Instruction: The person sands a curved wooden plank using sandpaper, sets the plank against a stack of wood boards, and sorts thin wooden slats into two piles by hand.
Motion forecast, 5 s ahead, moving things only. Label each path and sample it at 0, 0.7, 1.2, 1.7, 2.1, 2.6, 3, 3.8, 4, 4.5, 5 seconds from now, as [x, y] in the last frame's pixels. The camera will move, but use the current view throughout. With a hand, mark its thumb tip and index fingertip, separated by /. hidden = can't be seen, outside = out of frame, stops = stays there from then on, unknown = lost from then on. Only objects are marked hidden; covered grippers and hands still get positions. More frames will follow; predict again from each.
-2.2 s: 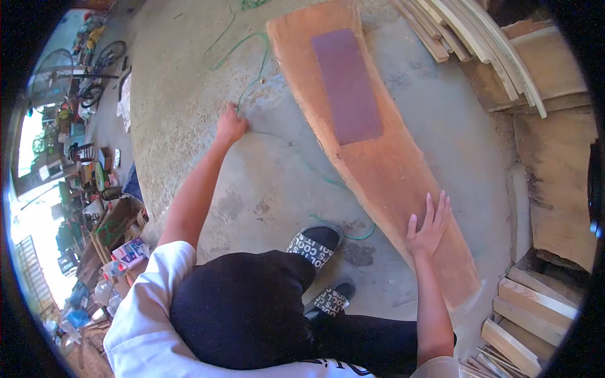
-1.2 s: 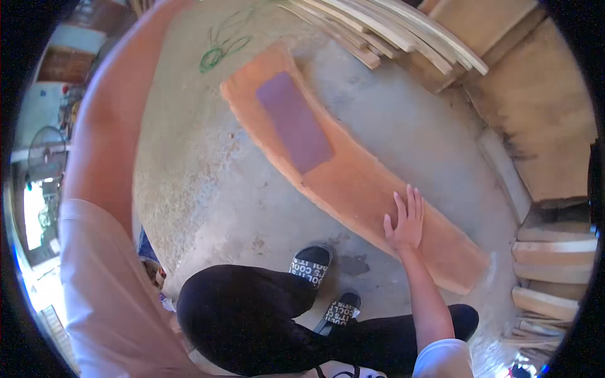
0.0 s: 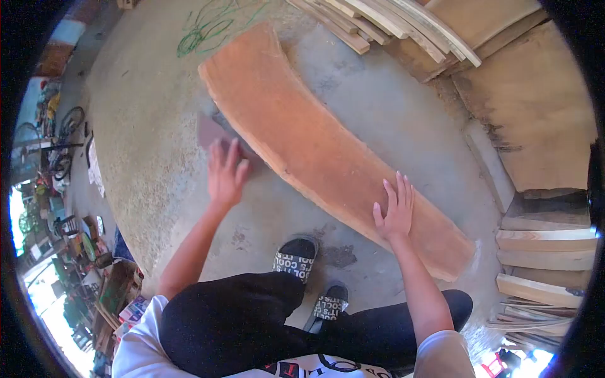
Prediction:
maroon sandpaper sheet: [217, 138] [188, 146] [188, 146] [188, 146] [188, 146] [188, 146] [188, 146] [188, 146] [188, 146] hidden hidden
curved reddish wooden plank: [320, 159] [320, 159] [314, 147] [300, 158] [250, 185] hidden hidden hidden hidden hidden hidden
left hand: [245, 163]/[236, 141] [202, 80]/[209, 87] [209, 57]/[229, 60] [189, 70]/[197, 72] [93, 92]/[114, 97] unknown
right hand: [378, 204]/[387, 181] [374, 205]/[385, 179] [375, 204]/[384, 179] [380, 199]/[391, 175] [188, 41]/[248, 31] unknown

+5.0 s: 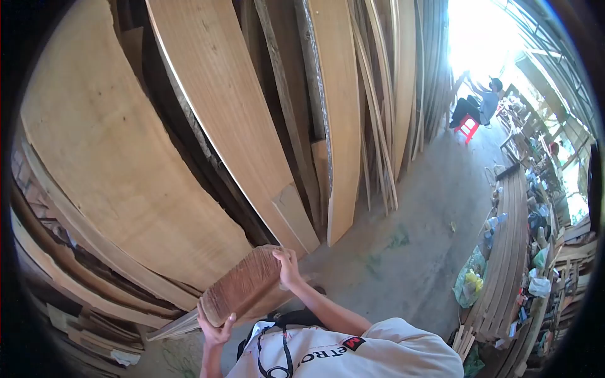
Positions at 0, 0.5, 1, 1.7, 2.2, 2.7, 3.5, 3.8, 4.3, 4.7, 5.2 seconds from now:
curved reddish wooden plank: [251, 291] [236, 268] [233, 250] [214, 235] [210, 231] [207, 231] [207, 230] [207, 229] [218, 217] stops
left hand: [233, 316]/[202, 297] [204, 271]/[183, 250] [189, 230]/[176, 213] [183, 201]/[173, 195] [175, 194]/[169, 195] [165, 196]/[159, 199] [160, 196]/[150, 196] [156, 198]/[152, 194] [159, 215]/[163, 205] [133, 209]/[135, 194] [119, 227]/[132, 209]
right hand: [273, 250]/[276, 248] [251, 215]/[249, 215] [240, 185]/[237, 195] [228, 164]/[226, 173] [219, 160]/[225, 178] [205, 159]/[214, 180] [206, 162]/[216, 175] [201, 176]/[203, 175] [145, 215]/[142, 196] [134, 220]/[130, 201] [125, 244]/[119, 226]

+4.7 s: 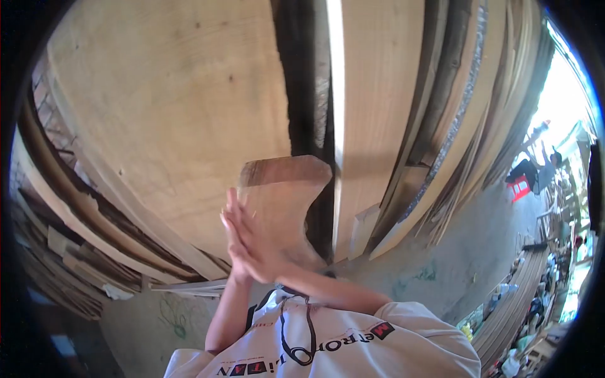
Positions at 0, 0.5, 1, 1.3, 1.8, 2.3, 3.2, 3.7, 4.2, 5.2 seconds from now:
left hand: [227, 225]/[226, 195] [198, 243]/[216, 212] [227, 273]/[233, 257] [222, 347]/[241, 346] unknown
right hand: [232, 247]/[224, 212] [209, 273]/[196, 238] [232, 281]/[224, 258] [253, 265]/[250, 264] unknown

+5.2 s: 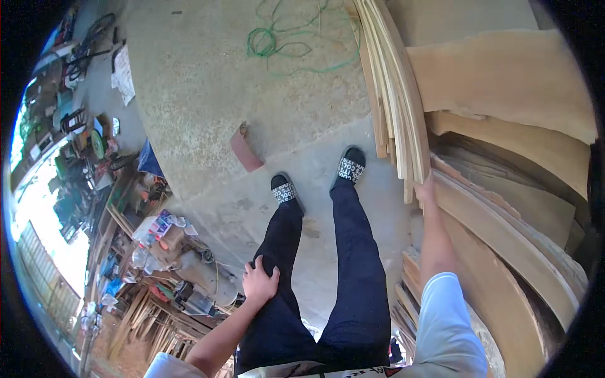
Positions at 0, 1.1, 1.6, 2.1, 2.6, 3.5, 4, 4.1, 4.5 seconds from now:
bundle of thin wooden slats: [395, 85] [395, 85] [399, 100] [398, 91] [397, 104] [393, 103] [393, 103] [392, 105] [380, 97]
left hand: [277, 270]/[258, 256] [283, 265]/[271, 256] [280, 265]/[269, 256] [295, 224]/[289, 217] [375, 106]/[364, 103] [410, 115]/[384, 105] [409, 112]/[377, 101] [408, 115]/[377, 103] [385, 106]/[357, 100]
right hand: [411, 180]/[429, 167] [410, 163]/[423, 161] [409, 156]/[420, 153] [405, 153]/[415, 152] [417, 125]/[415, 135] [403, 124]/[401, 129] [412, 114]/[398, 119] [411, 115]/[398, 120] [391, 111]/[380, 114]

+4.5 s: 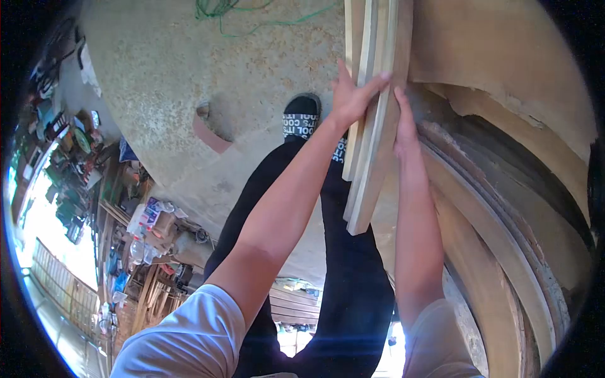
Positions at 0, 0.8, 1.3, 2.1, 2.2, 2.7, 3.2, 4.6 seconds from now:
bundle of thin wooden slats: [378, 57] [362, 43] [388, 34] [399, 37] [398, 37] [388, 52] [382, 54] outside
left hand: [386, 75]/[342, 63] [335, 63]/[348, 74] [368, 76]/[373, 84] [394, 95]/[394, 95] [393, 96]/[393, 95] [371, 81]/[355, 87] [371, 87]/[351, 81] [277, 251]/[306, 255]
right hand: [397, 84]/[379, 85] [373, 76]/[355, 77] [373, 100]/[392, 92] [402, 91]/[422, 89] [400, 87]/[419, 84] [385, 84]/[406, 84] [395, 93]/[416, 94] [286, 206]/[312, 205]

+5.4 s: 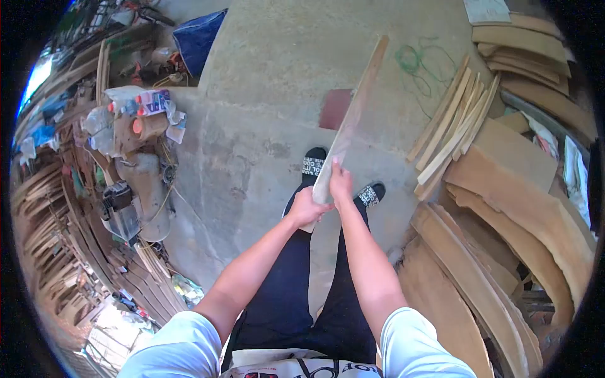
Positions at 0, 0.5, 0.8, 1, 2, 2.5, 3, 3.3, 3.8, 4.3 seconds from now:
thin wooden slat: [351, 121] [289, 108] [282, 104] [280, 99] [326, 81] stops
thin wooden slat: hidden hidden hidden hidden [456, 137] [458, 154] [455, 148] [454, 146] [445, 143] [446, 111]
left hand: [332, 206]/[323, 199] [281, 173]/[278, 173] [275, 165]/[273, 165] [269, 168]/[261, 173] [280, 143]/[276, 145] [449, 131]/[446, 125] [433, 169]/[426, 170] [432, 169]/[428, 168] [415, 158]/[413, 156] [400, 141]/[396, 138]
right hand: [336, 157]/[330, 171] [279, 151]/[281, 157] [267, 158]/[271, 159] [292, 166]/[295, 165] [435, 168]/[441, 176] [428, 172]/[439, 177] [425, 170]/[431, 175] [419, 168]/[424, 173] [405, 156]/[408, 165] [379, 137]/[390, 144]

